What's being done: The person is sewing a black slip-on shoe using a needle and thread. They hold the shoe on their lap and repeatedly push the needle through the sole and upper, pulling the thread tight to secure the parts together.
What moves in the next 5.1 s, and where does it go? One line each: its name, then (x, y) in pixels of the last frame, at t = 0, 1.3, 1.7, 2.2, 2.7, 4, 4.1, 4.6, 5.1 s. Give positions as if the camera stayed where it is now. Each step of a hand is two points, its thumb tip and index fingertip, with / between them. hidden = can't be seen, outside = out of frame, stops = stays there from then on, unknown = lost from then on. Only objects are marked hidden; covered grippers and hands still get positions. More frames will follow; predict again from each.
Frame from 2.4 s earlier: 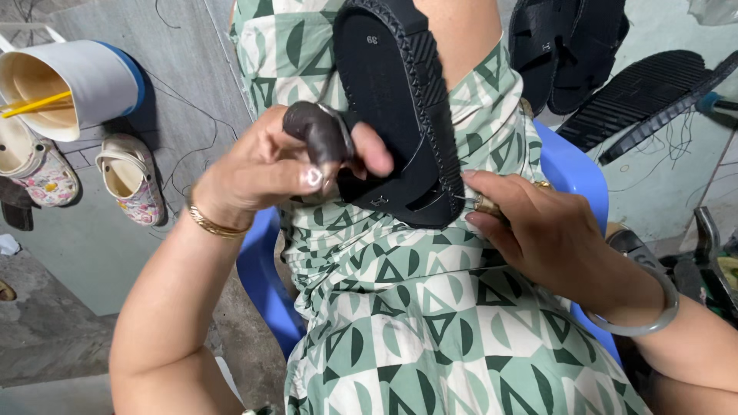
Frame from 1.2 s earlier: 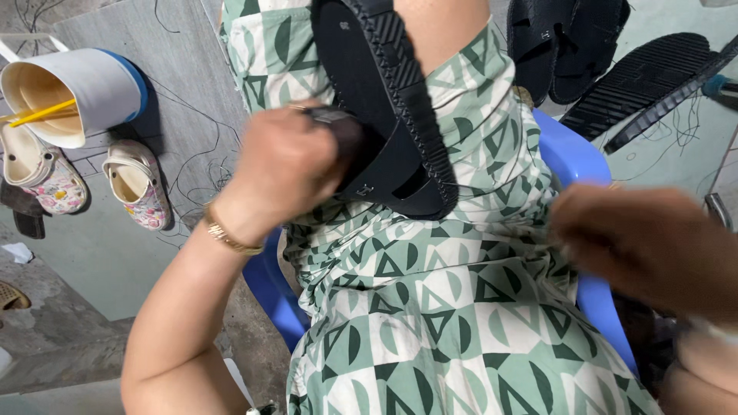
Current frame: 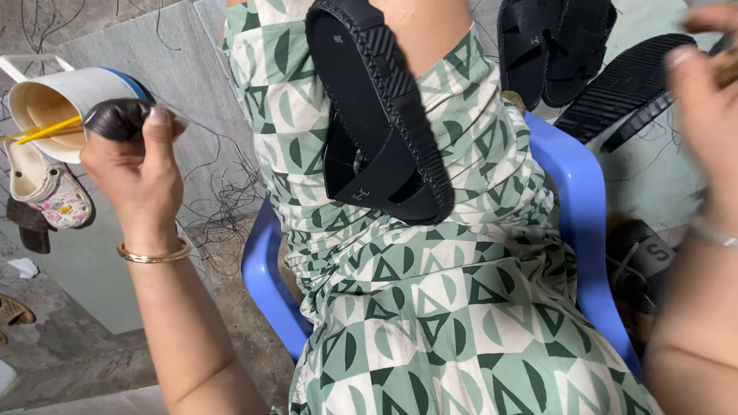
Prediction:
black slip-on sandal: (378, 115) (385, 101) (376, 93) (379, 109) stops
wooden-handled stitching awl: (724, 67) (511, 196) (486, 199) (460, 200) (461, 197) (507, 176) (510, 175) (504, 170) (498, 166)
black sewing thread: (231, 144) (277, 151) (277, 151) (421, 186) (424, 176) (481, 194) (477, 198) (210, 152) (446, 171)
left hand: (152, 107)/(164, 124) (436, 214)/(410, 191) (435, 203)/(413, 187) (324, 175)/(311, 175) (368, 161)/(374, 144) (354, 150)/(318, 172) (343, 155)/(318, 165) (111, 67)/(102, 67) (350, 144)/(296, 180)
right hand: (674, 56)/(678, 28) (488, 216)/(454, 182) (495, 195)/(458, 180) (448, 208)/(453, 177) (454, 204)/(446, 165) (535, 167)/(504, 177) (523, 161)/(493, 164) (620, 92)/(617, 74) (459, 160)/(472, 176)

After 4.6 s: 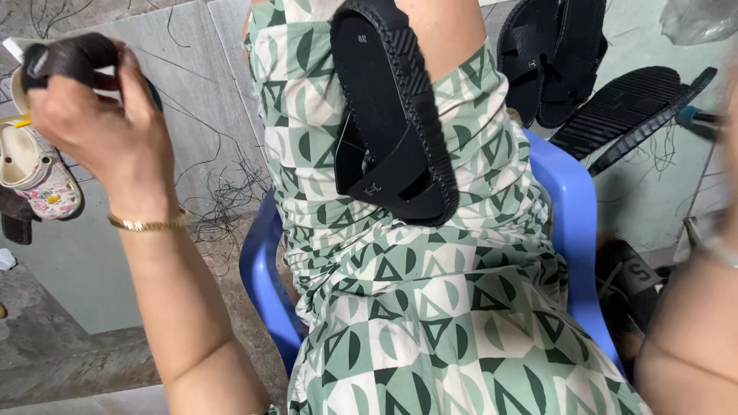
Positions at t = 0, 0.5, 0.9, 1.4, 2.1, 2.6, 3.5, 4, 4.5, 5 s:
wooden-handled stitching awl: (509, 173) (503, 168) (498, 178) (564, 138) (519, 192) (516, 191) (471, 195) (479, 186) (495, 180) (507, 178)
black sewing thread: (231, 136) (455, 169) (445, 180) (485, 172) (472, 137) (472, 137) (424, 187) (430, 175) (429, 180) (468, 176)
left hand: (137, 50)/(128, 49) (361, 142)/(308, 172) (270, 115)/(291, 127) (237, 154)/(218, 136) (437, 225)/(409, 127) (441, 223)/(416, 129) (345, 168)/(323, 181) (379, 164)/(375, 156) (399, 172)/(371, 170) (401, 164)/(362, 169)
right hand: (617, 106)/(615, 88) (466, 161)/(478, 177) (470, 178)/(472, 196) (539, 159)/(536, 122) (512, 210)/(474, 182) (508, 206)/(467, 185) (469, 203)/(467, 179) (471, 197)/(465, 167) (496, 183)/(444, 160) (573, 205)/(506, 158)

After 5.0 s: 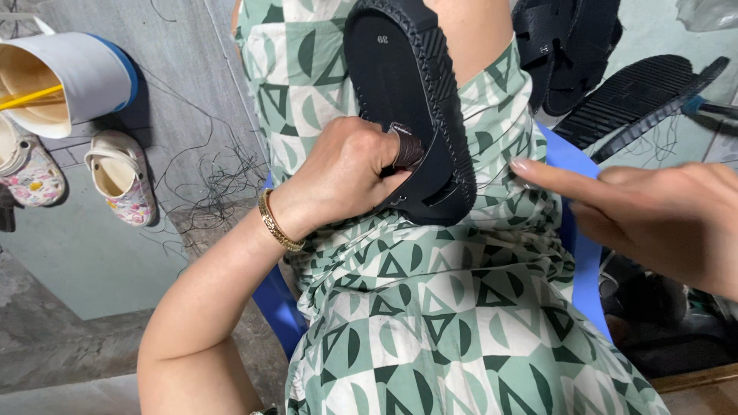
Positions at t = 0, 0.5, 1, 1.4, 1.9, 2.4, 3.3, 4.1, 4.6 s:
black slip-on sandal: (412, 112) (409, 111) (407, 113) (405, 110) (409, 107) (410, 108) (410, 108) (413, 132) (414, 143)
wooden-handled stitching awl: (532, 187) (546, 185) (560, 184) (546, 185) (530, 186) (537, 179) outside (464, 142) (469, 121)
black sewing thread: (490, 181) (517, 199) (501, 177) (329, 131) (484, 178) (481, 188) (278, 201) (270, 209) (267, 212)
left hand: (419, 166)/(377, 171) (390, 148)/(360, 154) (385, 151)/(369, 149) (293, 122)/(285, 116) (382, 165)/(347, 158) (302, 89)/(316, 121) (191, 193)/(196, 197) (421, 225)/(378, 228) (171, 232)/(137, 258)
right hand: (596, 213)/(530, 162) (596, 201)/(569, 210) (544, 165)/(516, 159) unknown

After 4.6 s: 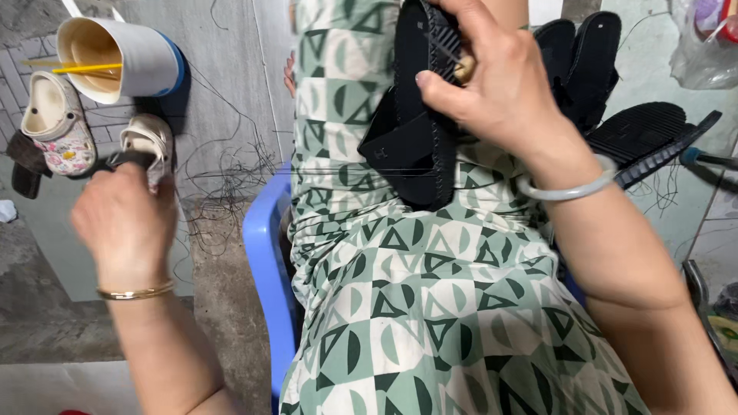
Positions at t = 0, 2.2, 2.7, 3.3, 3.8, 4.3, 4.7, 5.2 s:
black slip-on sandal: (417, 113) (421, 90) (421, 90) (421, 90) (416, 71) (419, 78) (418, 80) (429, 84)
wooden-handled stitching awl: (464, 68) (525, 170) (525, 170) (525, 170) (478, 165) (473, 157) (470, 157) (515, 150)
black sewing thread: (277, 168) hidden hidden hidden hidden (435, 152) (425, 151) (445, 153)

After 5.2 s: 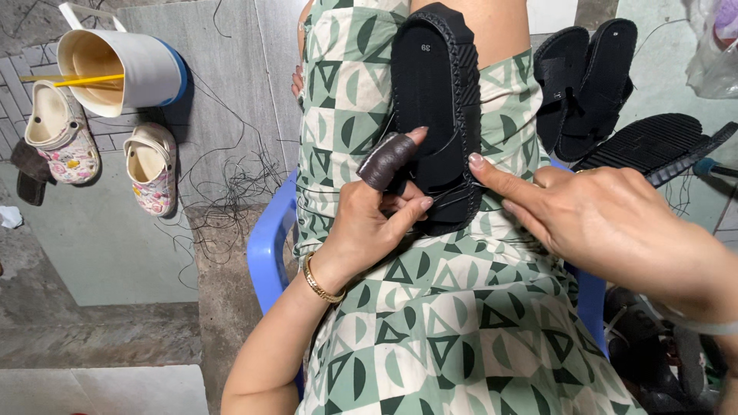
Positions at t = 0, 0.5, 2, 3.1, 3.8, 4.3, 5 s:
black slip-on sandal: (436, 121) (429, 121) (425, 128) (429, 117) (420, 126) (428, 115) (419, 133)
wooden-handled stitching awl: (525, 184) hidden hidden hidden (524, 191) (510, 180) (478, 189)
black sewing thread: (452, 190) (508, 199) (549, 148) (483, 188) (405, 199) hidden hidden
left hand: (428, 198)/(415, 134) (427, 198)/(423, 142) (392, 211)/(401, 189) (394, 184)/(400, 173) (410, 224)/(359, 139) (453, 218)/(424, 126) (430, 255)/(424, 248)
right hand: (525, 209)/(479, 163) (592, 238)/(563, 215) (642, 153)/(643, 103) (559, 199)/(551, 227) (510, 216)/(470, 181) (517, 204)/(467, 173) (481, 200)/(473, 165)

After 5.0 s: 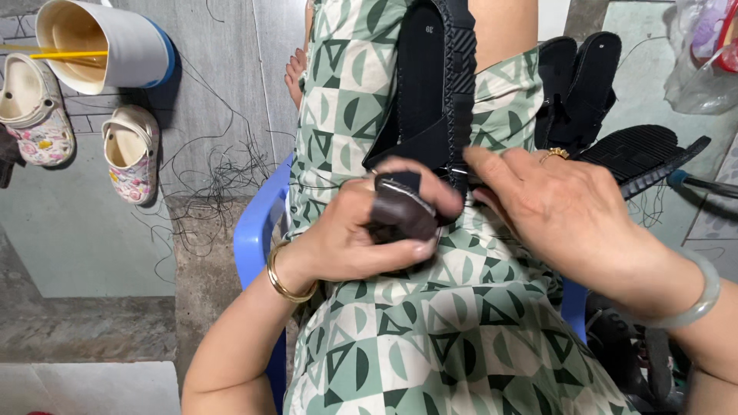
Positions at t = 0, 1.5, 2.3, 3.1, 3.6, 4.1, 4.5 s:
wooden-handled stitching awl: (479, 179) hidden (533, 187) (525, 178) (492, 212) (516, 180) (534, 156)
black sewing thread: hidden hidden (484, 188) (472, 179) (474, 205) (500, 160) (343, 143)
left hand: (437, 234)/(429, 229) (387, 171)/(388, 154) (420, 182)/(404, 175) (418, 179)/(410, 174) (468, 256)/(473, 242) (391, 185)/(361, 166) (305, 134)/(279, 151)
right hand: (483, 188)/(476, 153) (538, 246)/(516, 243) (493, 213)/(502, 161) (492, 176)/(487, 182) (483, 209)/(448, 188) (577, 134)/(563, 122) (494, 146)/(498, 155)

